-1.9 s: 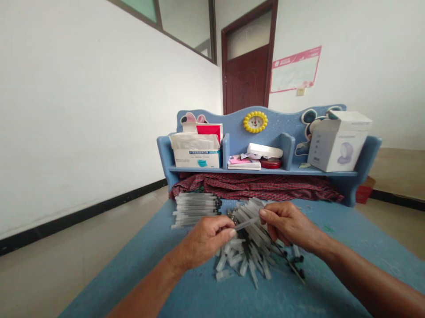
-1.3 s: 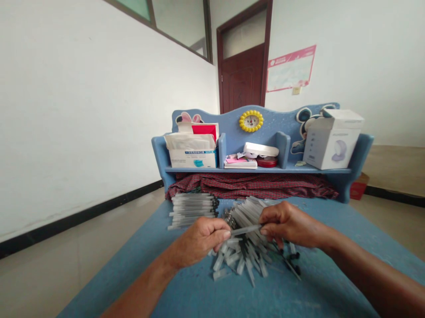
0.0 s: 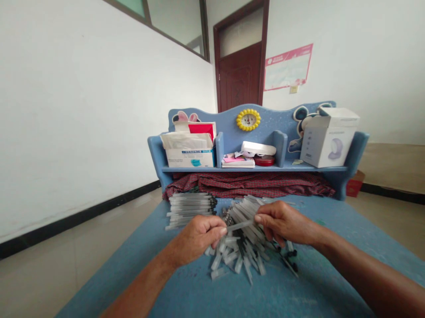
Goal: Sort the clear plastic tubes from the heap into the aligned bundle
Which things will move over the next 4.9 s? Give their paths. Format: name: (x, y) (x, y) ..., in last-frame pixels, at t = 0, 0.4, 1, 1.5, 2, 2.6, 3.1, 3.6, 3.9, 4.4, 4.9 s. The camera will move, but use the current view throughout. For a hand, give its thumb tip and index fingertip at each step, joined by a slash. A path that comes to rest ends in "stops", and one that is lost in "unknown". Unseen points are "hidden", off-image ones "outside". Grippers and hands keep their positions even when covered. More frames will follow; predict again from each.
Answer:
clear plastic pen tube: (240, 225) (240, 225) (239, 228) (239, 227) (212, 211) (220, 217) (224, 219) (236, 240) (234, 228) (264, 262) (304, 208)
thin black pen refill: hidden hidden hidden hidden (262, 200) (267, 216) hidden hidden hidden hidden hidden
left hand: (227, 230)/(225, 242) (227, 230)/(224, 242) (227, 230)/(222, 246) (228, 230)/(223, 244) (206, 216)/(197, 225) (211, 222)/(207, 232) (214, 223)/(211, 232) (234, 243)/(234, 250) (223, 230)/(219, 245) (251, 266)/(229, 288) (201, 240)/(185, 264)
right hand: (254, 225)/(259, 227) (254, 224)/(264, 231) (255, 226)/(261, 229) (255, 222)/(257, 216) (280, 199)/(280, 197) (284, 223)/(282, 227) (286, 235)/(289, 242) (242, 244)/(250, 244) (247, 230)/(253, 234) (285, 270)/(300, 281) (311, 216)/(317, 230)

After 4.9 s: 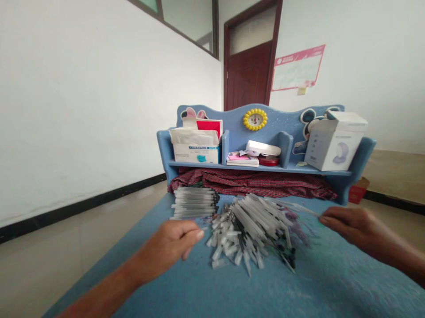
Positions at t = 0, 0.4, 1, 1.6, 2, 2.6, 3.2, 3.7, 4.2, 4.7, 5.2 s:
clear plastic pen tube: (305, 210) (266, 205) hidden hidden hidden hidden hidden hidden hidden hidden hidden
clear plastic pen tube: hidden hidden hidden hidden (214, 212) (240, 220) (243, 220) stops
left hand: (205, 233)/(189, 254) (233, 228)/(232, 232) (199, 213)/(198, 217) (192, 222)/(194, 221) (208, 219)/(207, 221) (228, 228)/(230, 227) (231, 228)/(232, 229) (231, 226)/(232, 228) (231, 228)/(233, 229) stops
right hand: (312, 218)/(317, 232) (270, 204)/(275, 211) (270, 204)/(278, 217) (274, 205)/(284, 217) (263, 201)/(269, 214) (249, 211)/(263, 228) (253, 214)/(262, 224) (251, 217)/(253, 216) (252, 213)/(259, 222) (253, 214)/(262, 225) (258, 216)/(260, 212)

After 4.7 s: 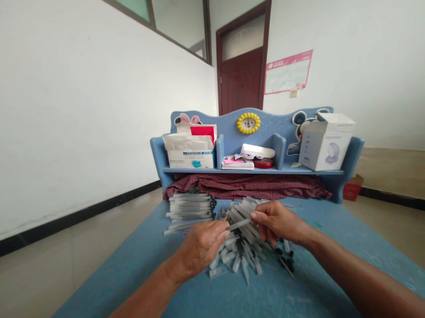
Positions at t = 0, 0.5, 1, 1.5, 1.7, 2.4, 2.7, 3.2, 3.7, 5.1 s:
clear plastic pen tube: (239, 224) (239, 224) (229, 217) (225, 217) (225, 219) (235, 224) (235, 242) (238, 239) (332, 235) hidden
thin black pen refill: hidden hidden (259, 205) (258, 217) (262, 231) hidden hidden hidden hidden hidden
left hand: (228, 232)/(230, 234) (227, 232)/(229, 236) (218, 225)/(220, 231) (216, 223)/(214, 233) (217, 225)/(215, 233) (224, 233)/(225, 239) (232, 248)/(229, 258) (227, 243)/(220, 253) (217, 244)/(209, 259) (190, 225)/(192, 229)
right hand: (249, 216)/(258, 226) (253, 218)/(256, 214) (278, 201)/(282, 194) (278, 226)/(273, 230) (278, 236)/(274, 241) (275, 227)/(274, 228) (245, 245)/(251, 250) (251, 242)/(257, 244) (337, 247)/(352, 264) (263, 213)/(268, 219)

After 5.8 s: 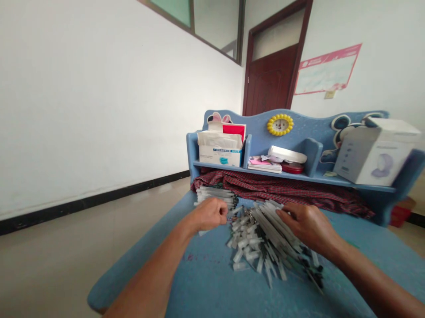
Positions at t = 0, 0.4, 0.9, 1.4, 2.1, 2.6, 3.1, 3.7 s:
clear plastic pen tube: (232, 211) (257, 221) (262, 219) (265, 218) (264, 217) (265, 218) (266, 221) (240, 204)
left hand: (221, 221)/(222, 223) (245, 228)/(248, 231) (251, 223)/(250, 230) (253, 222)/(249, 233) (252, 222)/(250, 233) (253, 222)/(251, 233) (254, 225)/(249, 238) (234, 209)/(228, 218)
right hand: (279, 211)/(285, 222) (266, 209)/(278, 227) (272, 215)/(284, 230) (277, 218)/(283, 223) (275, 221)/(274, 213) (276, 214)/(283, 225) (277, 214)/(281, 212) (302, 196)/(301, 193)

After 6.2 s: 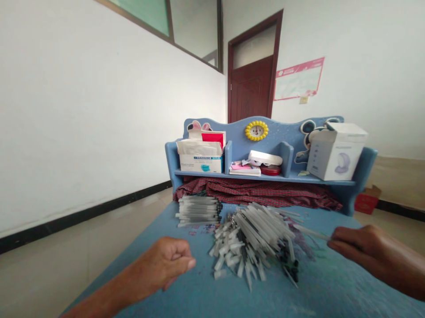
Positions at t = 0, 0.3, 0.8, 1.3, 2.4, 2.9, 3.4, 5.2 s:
left hand: (202, 261)/(188, 274) (231, 239)/(229, 241) (224, 236)/(220, 239) (198, 223)/(200, 223) (232, 245)/(234, 242) (233, 244)/(236, 242) (232, 241)/(235, 240) (233, 243)/(238, 244)
right hand: (322, 247)/(334, 264) (274, 217)/(278, 225) (267, 221)/(277, 231) (273, 218)/(278, 226) (250, 240)/(258, 256) (254, 239)/(257, 250) (251, 239)/(249, 233) (251, 234)/(253, 230)

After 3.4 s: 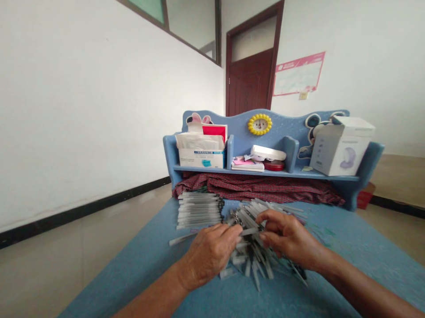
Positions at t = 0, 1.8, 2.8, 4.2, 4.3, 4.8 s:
clear plastic pen tube: (250, 231) (249, 233) (227, 220) (241, 239) (240, 233) (247, 242)
left hand: (238, 239)/(241, 238) (239, 241)/(244, 242) (220, 226)/(216, 237) (238, 243)/(241, 244) (232, 238)/(236, 234) (237, 247)/(235, 254)
right hand: (259, 236)/(255, 229) (258, 230)/(260, 226) (263, 248)/(257, 252) (249, 241)/(253, 247) (255, 235)/(261, 242) (261, 245)/(271, 254)

